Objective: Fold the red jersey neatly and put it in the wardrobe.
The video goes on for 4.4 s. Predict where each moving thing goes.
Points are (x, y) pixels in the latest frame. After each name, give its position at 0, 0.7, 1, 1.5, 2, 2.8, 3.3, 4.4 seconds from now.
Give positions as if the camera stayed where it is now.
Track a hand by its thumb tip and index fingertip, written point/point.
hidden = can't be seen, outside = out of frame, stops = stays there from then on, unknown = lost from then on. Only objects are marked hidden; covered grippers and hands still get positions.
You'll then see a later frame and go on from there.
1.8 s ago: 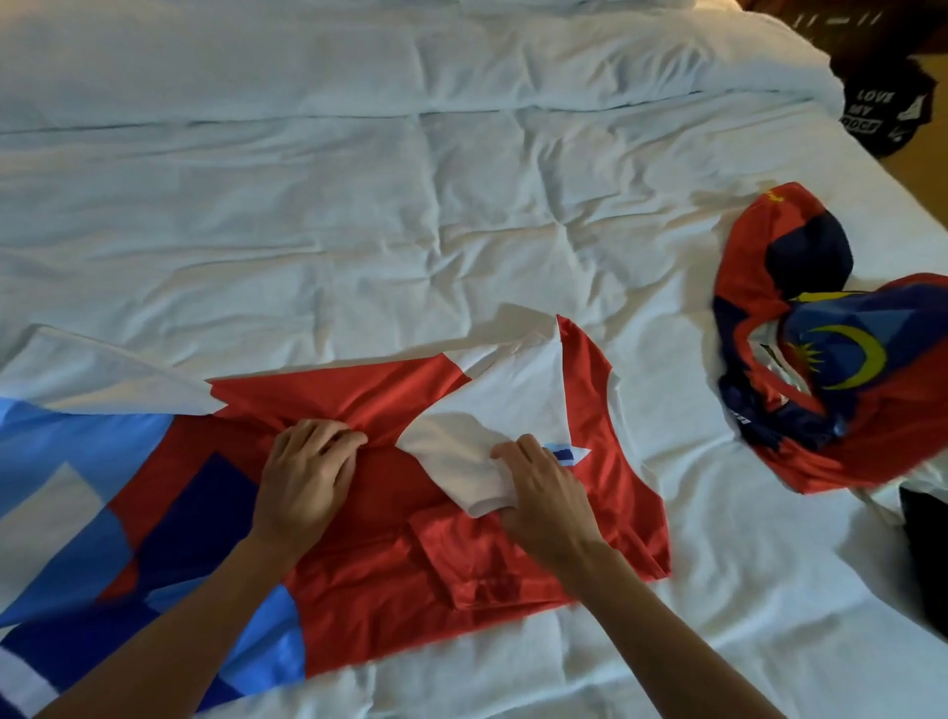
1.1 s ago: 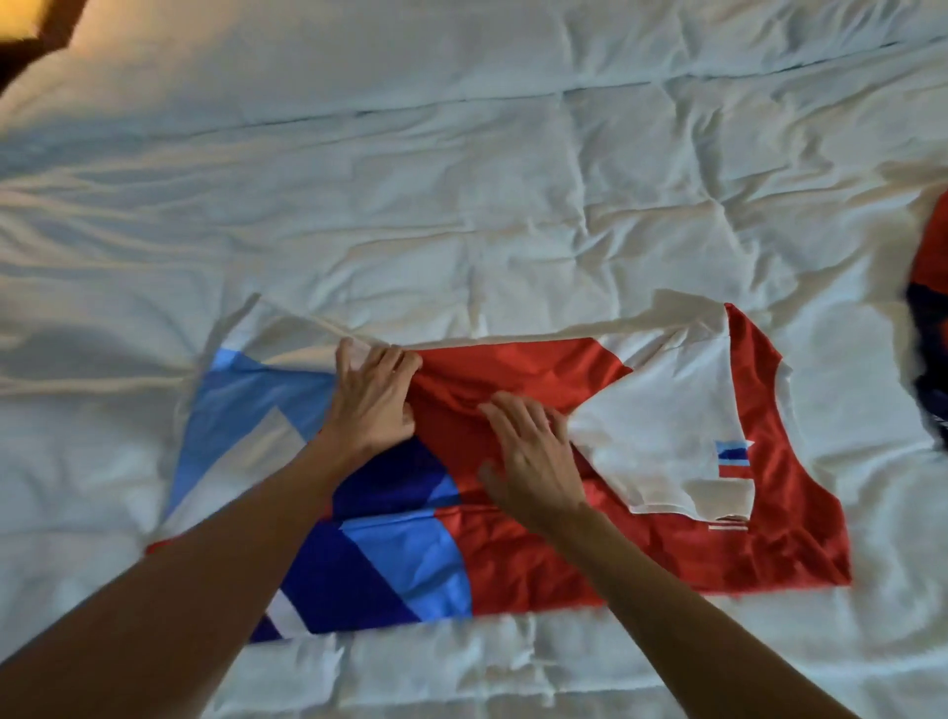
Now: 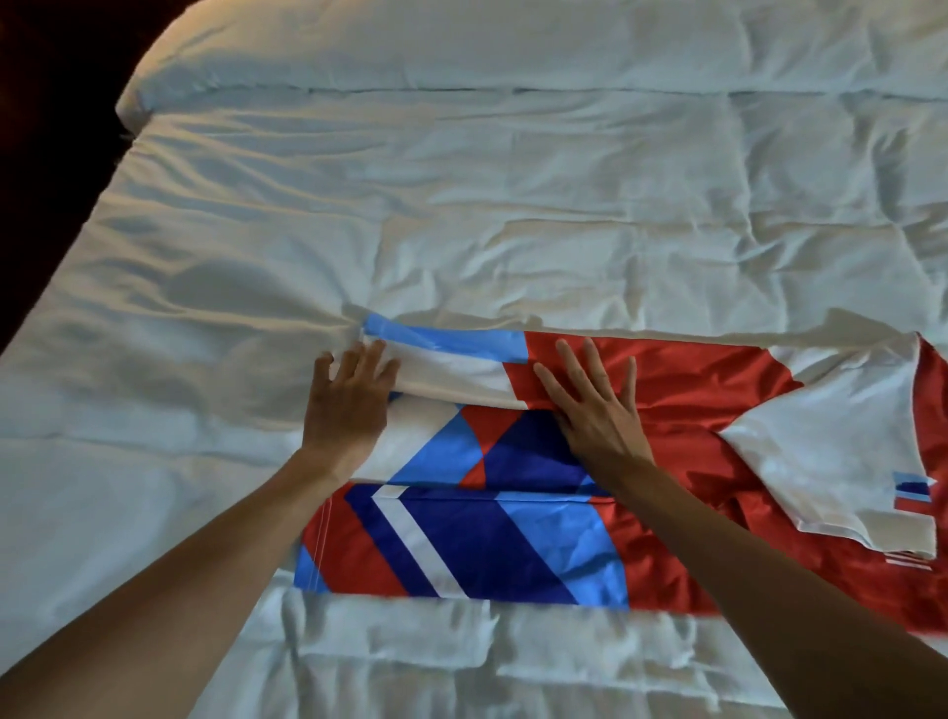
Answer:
red jersey with white and blue panels: (630, 474) (642, 475) (656, 472) (656, 472) (656, 472) (693, 489) (715, 491) (687, 491)
left hand: (366, 394)/(381, 368) (337, 458)/(366, 401) (499, 429)/(485, 379) (397, 394)/(368, 358) (679, 481)/(667, 431) (835, 583)/(830, 522) (837, 537)/(840, 537) (787, 442)/(755, 414)
right hand: (563, 414)/(542, 365) (558, 440)/(546, 395) (561, 451)/(582, 396) (562, 453)/(579, 400) (850, 564)/(831, 497) (932, 382)/(941, 394) (925, 440)/outside (914, 411)/(893, 416)

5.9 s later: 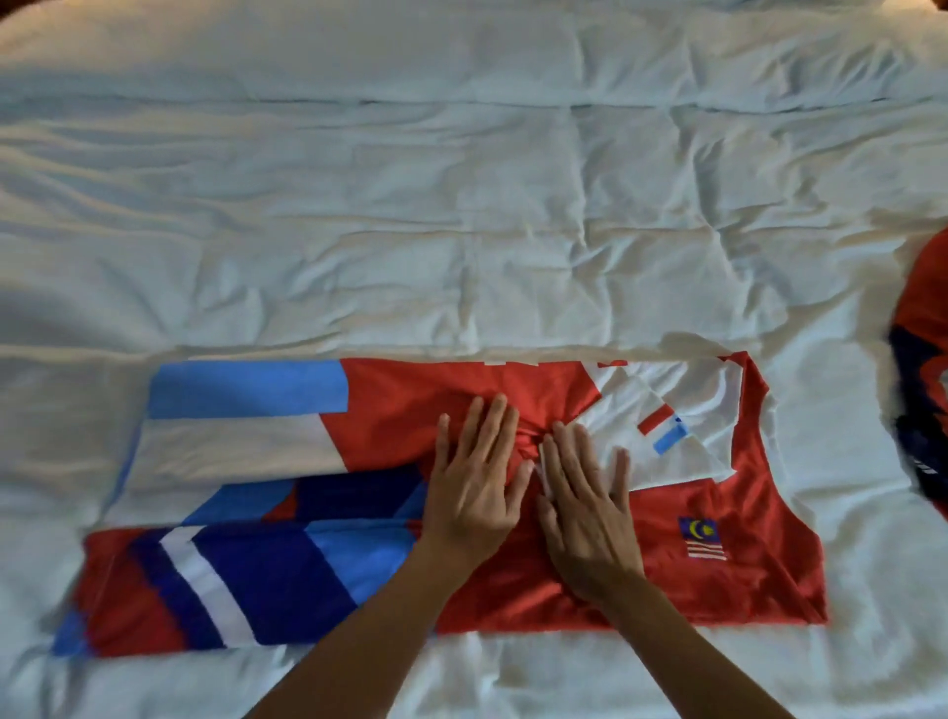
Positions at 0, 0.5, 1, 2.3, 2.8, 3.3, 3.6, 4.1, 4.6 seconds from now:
red jersey with white and blue panels: (452, 497) (452, 497) (434, 502) (525, 500) (523, 497) (524, 499) (465, 532) (571, 505) (600, 497)
left hand: (522, 461)/(508, 415) (338, 434)/(335, 388) (185, 388)/(193, 357) (394, 367)/(393, 367) (331, 372)/(368, 364) (281, 422)/(305, 426) (205, 453)/(205, 452) (595, 364)/(599, 344) (672, 353)/(658, 332)
right hand: (544, 493)/(549, 435) (396, 517)/(432, 467) (113, 677)/(130, 593) (424, 590)/(427, 582) (373, 586)/(388, 559) (281, 619)/(300, 618) (222, 698)/outside (687, 585)/(684, 567) (772, 574)/(811, 558)

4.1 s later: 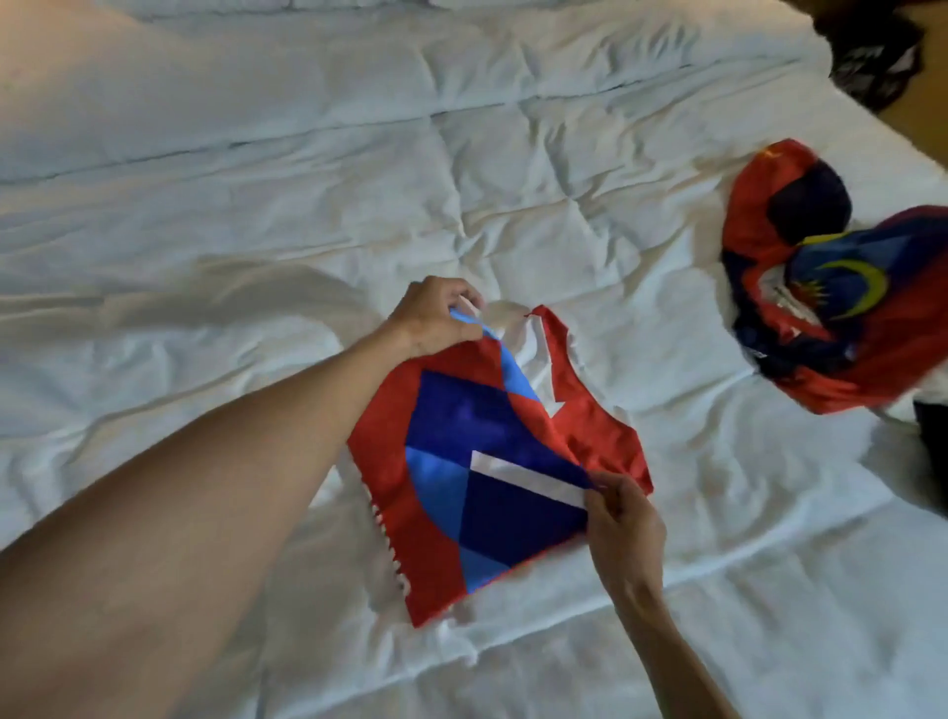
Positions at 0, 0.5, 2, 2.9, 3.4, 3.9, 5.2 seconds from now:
red jersey with white and blue panels: (489, 460) (514, 448) (506, 521) (532, 468) (385, 588) (391, 574) (395, 579)
left hand: (479, 335)/(480, 317) (545, 311)/(533, 297) (561, 434)/(556, 396) (421, 402)/(444, 362) (221, 532)/(217, 518) (259, 520)/(256, 526) (272, 673)/(267, 696)
right hand: (591, 495)/(585, 481) (657, 468)/(685, 448) (604, 564)/(613, 567) (486, 581)/(496, 552) (460, 507)/(477, 479) (491, 450)/(502, 463) (539, 593)/(543, 593)

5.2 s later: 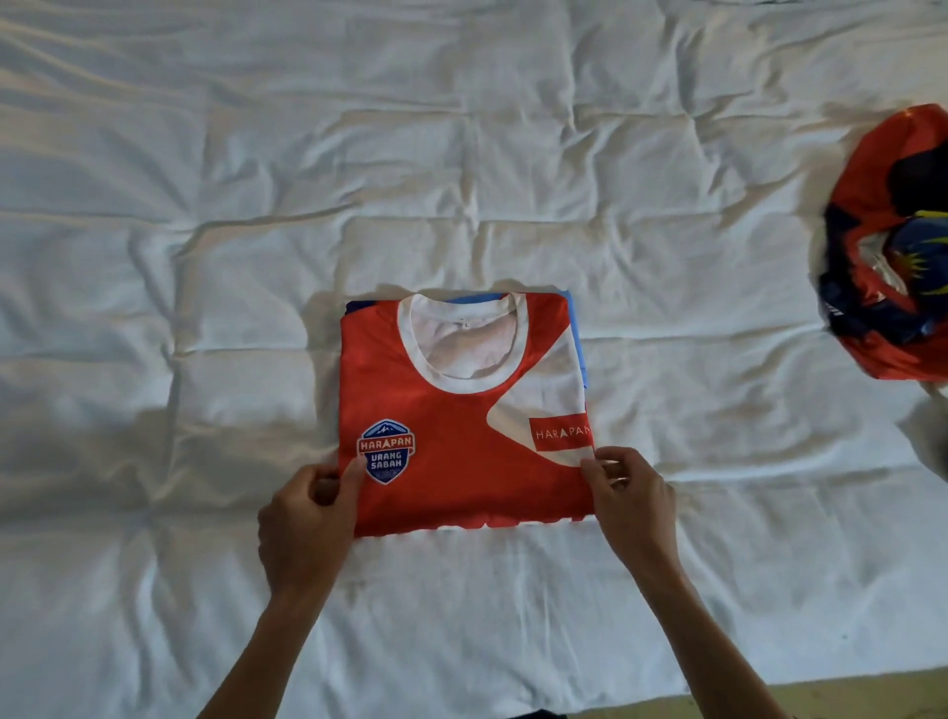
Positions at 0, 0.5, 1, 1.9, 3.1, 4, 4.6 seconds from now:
left hand: (360, 456)/(350, 475) (352, 351)/(345, 364) (356, 343)/(357, 390) unknown
right hand: (589, 456)/(591, 457) (570, 347)/(571, 363) (547, 344)/(566, 366) unknown

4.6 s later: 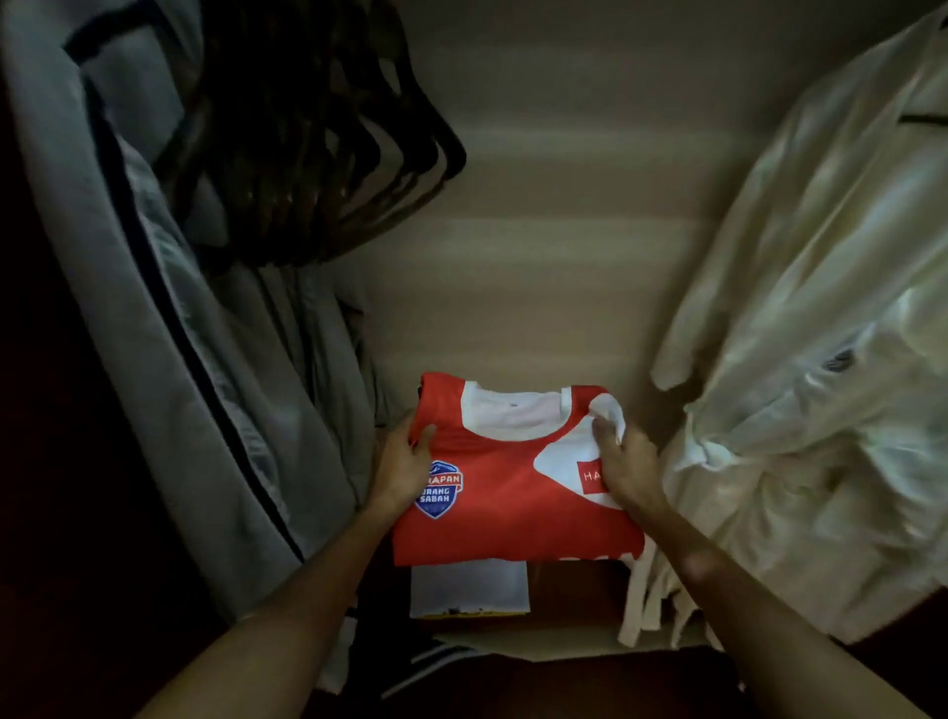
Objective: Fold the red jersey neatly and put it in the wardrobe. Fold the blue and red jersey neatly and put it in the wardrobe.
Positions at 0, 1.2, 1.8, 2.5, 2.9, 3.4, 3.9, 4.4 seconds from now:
red jersey with white and blue panels: (518, 477) (476, 509) (470, 513) (473, 529) (485, 503) (485, 503) hidden hidden
left hand: (434, 422)/(433, 414) (427, 526)/(419, 527) (422, 556)/(415, 555) (457, 560)/(445, 538) (457, 521)/(451, 509) (520, 336)/(504, 337) (649, 263)/(636, 270) outside
right hand: (600, 416)/(593, 437) (508, 521)/(509, 524) (513, 555)/(514, 559) (480, 561)/(491, 538) (495, 519)/(501, 506) (578, 333)/(571, 340) (755, 268)/(743, 278) outside

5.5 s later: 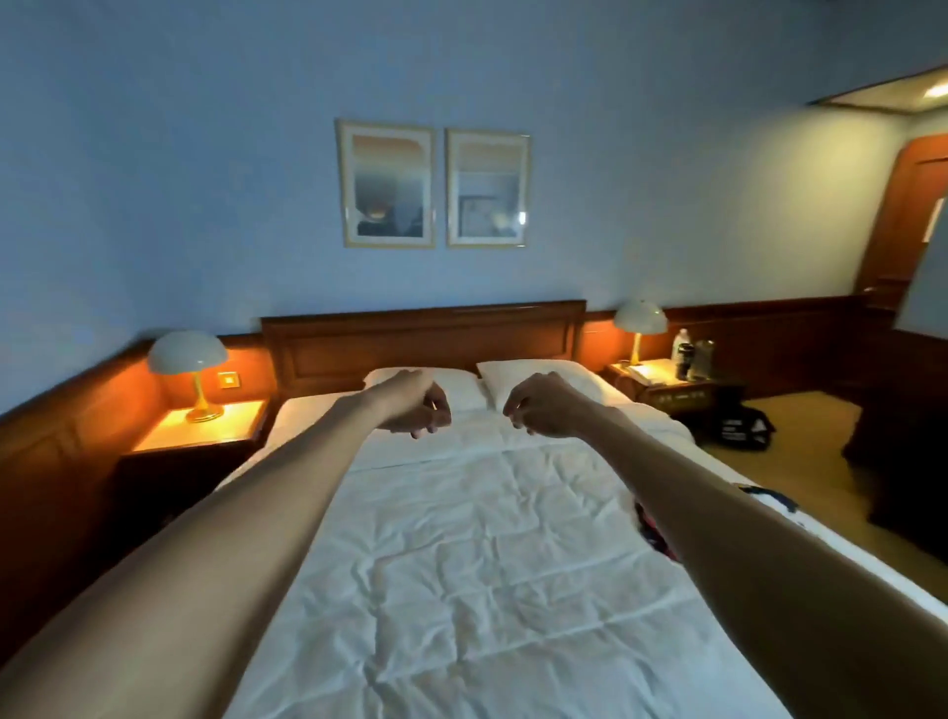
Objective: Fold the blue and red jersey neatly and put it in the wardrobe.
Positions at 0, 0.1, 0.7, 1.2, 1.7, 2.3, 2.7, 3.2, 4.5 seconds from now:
blue and red jersey with yellow crescent: (655, 531) (655, 531) (655, 531) (655, 531) (679, 530) (681, 530) (675, 468) (651, 400) (524, 356)
left hand: (443, 419)/(443, 429) (516, 413)/(513, 421) (714, 412)/(709, 415) (725, 442)/(724, 448) (672, 513)/(679, 512) (663, 508)/(667, 506) (666, 404)/(671, 400) (637, 337)/(626, 321) (496, 229)/(505, 236)
right hand: (518, 416)/(509, 420) (574, 413)/(569, 414) (775, 427)/(768, 430) (772, 467)/(766, 473) (713, 529)/(704, 525) (711, 518)/(708, 512) (669, 428)/(681, 428) (663, 290)/(651, 287) (602, 221)/(600, 232)

